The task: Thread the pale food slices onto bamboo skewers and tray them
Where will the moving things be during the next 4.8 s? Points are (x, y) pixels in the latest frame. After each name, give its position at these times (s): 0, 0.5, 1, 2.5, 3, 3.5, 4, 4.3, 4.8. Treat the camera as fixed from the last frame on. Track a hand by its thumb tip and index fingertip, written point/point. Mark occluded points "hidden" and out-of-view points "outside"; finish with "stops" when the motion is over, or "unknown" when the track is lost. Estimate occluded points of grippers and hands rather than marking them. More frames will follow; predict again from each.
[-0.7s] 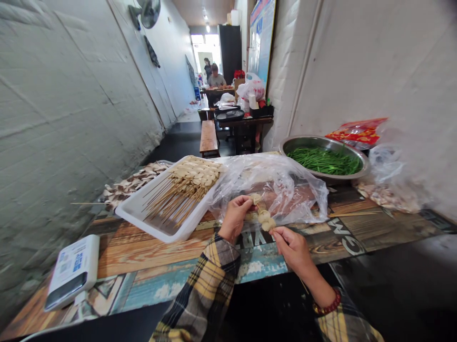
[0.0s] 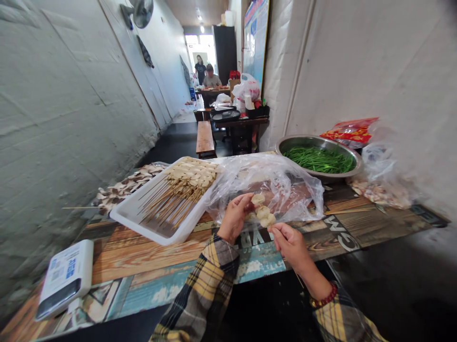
bamboo skewer with pale slices: (268, 222) (262, 223) (264, 225) (264, 223) (267, 222) (278, 214) (273, 215) (272, 215) (265, 223)
pale round food slice: (258, 199) (251, 200) (253, 204) (254, 204) (260, 202) (275, 196) (268, 197) (268, 198) (257, 205)
left hand: (253, 197)/(256, 197) (253, 198)/(255, 200) (256, 201)/(255, 205) (257, 202)/(256, 209) (259, 200)/(261, 205) (247, 196)/(248, 199) (246, 205)/(247, 205) (246, 207)/(249, 207) (247, 195)/(244, 193)
right hand: (272, 228)/(267, 233) (268, 232)/(265, 237) (269, 233)/(267, 240) (269, 231)/(270, 243) (272, 229)/(270, 238) (281, 225)/(278, 231) (278, 226)/(274, 234) (277, 227)/(275, 235) (270, 232)/(269, 240)

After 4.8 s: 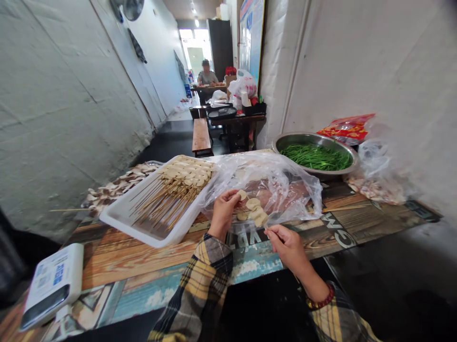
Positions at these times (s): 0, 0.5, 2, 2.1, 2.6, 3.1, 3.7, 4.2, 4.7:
pale round food slice: (242, 195) (242, 195) (242, 199) (244, 200) (246, 198) (248, 197) (253, 202) (247, 200) (254, 192)
left hand: (243, 194)/(241, 192) (242, 195)/(237, 195) (243, 197)/(238, 198) (244, 197)/(239, 198) (244, 196)/(239, 192) (244, 198)/(242, 189) (250, 195)/(255, 198) (239, 189)/(250, 195) (261, 203)/(265, 208)

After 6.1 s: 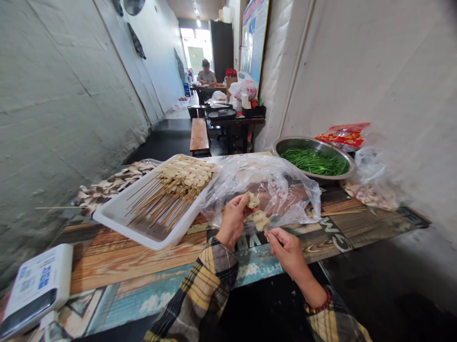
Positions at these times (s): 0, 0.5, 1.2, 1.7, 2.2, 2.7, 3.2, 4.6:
bamboo skewer with pale slices: (262, 224) (263, 225) (264, 223) (266, 222) (275, 216) (273, 217) (272, 216) (261, 228)
pale round food slice: (258, 217) (259, 217) (262, 215) (263, 215) (273, 207) (270, 209) (270, 209) (255, 218)
pale round food slice: (253, 200) (255, 203) (255, 203) (257, 203) (270, 197) (267, 198) (266, 198) (250, 209)
pale round food slice: hidden hidden hidden hidden (244, 218) (241, 217) (241, 217) (240, 197)
left hand: (250, 196)/(252, 199) (254, 198)/(257, 204) (260, 202)/(261, 205) (261, 203)/(259, 204) (246, 205)/(250, 206) (239, 217)/(239, 215) (241, 219)/(237, 216) (245, 200)/(241, 194)
right hand: (268, 234)/(267, 242) (268, 234)/(267, 243) (269, 233)/(268, 242) (270, 233)/(268, 241) (278, 229)/(274, 232) (277, 229)/(272, 234) (276, 229)/(271, 235) (269, 238)/(265, 243)

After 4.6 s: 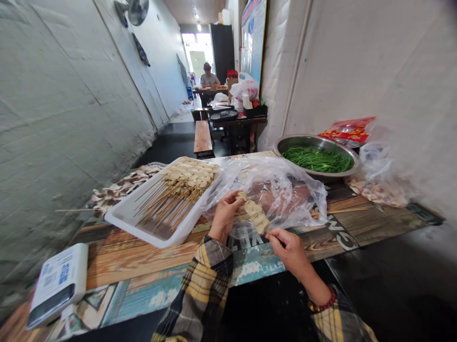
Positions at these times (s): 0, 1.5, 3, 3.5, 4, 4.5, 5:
left hand: (246, 199)/(243, 194) (244, 196)/(241, 197) (247, 198)/(244, 203) stops
right hand: (271, 236)/(267, 241) (269, 236)/(264, 240) (269, 235)/(267, 241) (269, 235)/(267, 241) (270, 236)/(263, 234) stops

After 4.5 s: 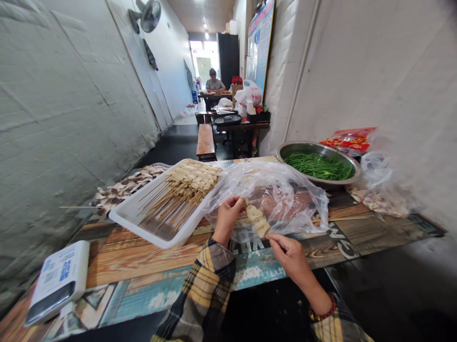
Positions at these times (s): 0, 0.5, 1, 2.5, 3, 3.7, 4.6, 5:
pale round food slice: (253, 213) (254, 213) (252, 215) (254, 214) (257, 212) (255, 216) (258, 216) (262, 208)
pale round food slice: (245, 202) (245, 203) (244, 204) (245, 203) (251, 202) (250, 207) (253, 208) (256, 201)
left hand: (246, 199)/(245, 203) (247, 202)/(245, 204) (245, 200)/(244, 204) (243, 204)/(246, 208) (248, 199)/(252, 200) (250, 200)/(251, 204) (256, 203)/(253, 209) (266, 211)/(267, 212)
right hand: (272, 240)/(264, 238) (272, 240)/(264, 238) (272, 242)/(264, 240) (272, 241)/(265, 240) (273, 239)/(267, 240) (269, 240)/(266, 245) (272, 239)/(269, 247) (273, 235)/(271, 245)

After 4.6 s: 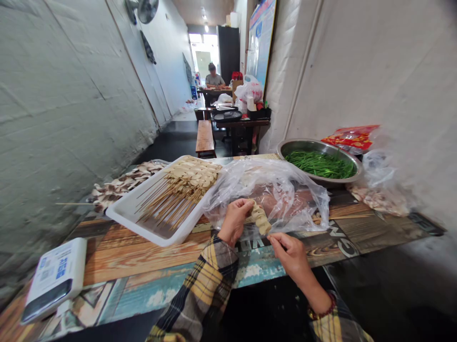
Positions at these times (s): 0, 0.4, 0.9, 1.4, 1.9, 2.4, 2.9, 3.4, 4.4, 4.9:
bamboo skewer with pale slices: (264, 227) (269, 223) (270, 222) (271, 224) (272, 224) (270, 226) (269, 227) (269, 228) (287, 216) (283, 216)
pale round food slice: (261, 220) (265, 214) (268, 214) (268, 216) (270, 217) (266, 220) (266, 220) (266, 220) (286, 208) (282, 208)
pale round food slice: (258, 214) (262, 206) (264, 206) (264, 207) (265, 206) (264, 209) (263, 212) (262, 212) (285, 199) (280, 200)
pale round food slice: (253, 206) (256, 198) (258, 197) (258, 199) (259, 197) (256, 199) (255, 200) (256, 202) (282, 190) (278, 192)
left hand: (256, 201)/(253, 207) (266, 209)/(267, 210) (272, 215)/(270, 213) (275, 217)/(272, 218) unknown
right hand: (272, 238)/(269, 245) (273, 233)/(271, 243) (275, 233)/(271, 242) (275, 233)/(275, 245) (276, 233)/(276, 245) (273, 234)/(273, 246) (273, 235)/(273, 247) (273, 235)/(273, 248) (289, 226)/(284, 230) (286, 227)/(279, 230)

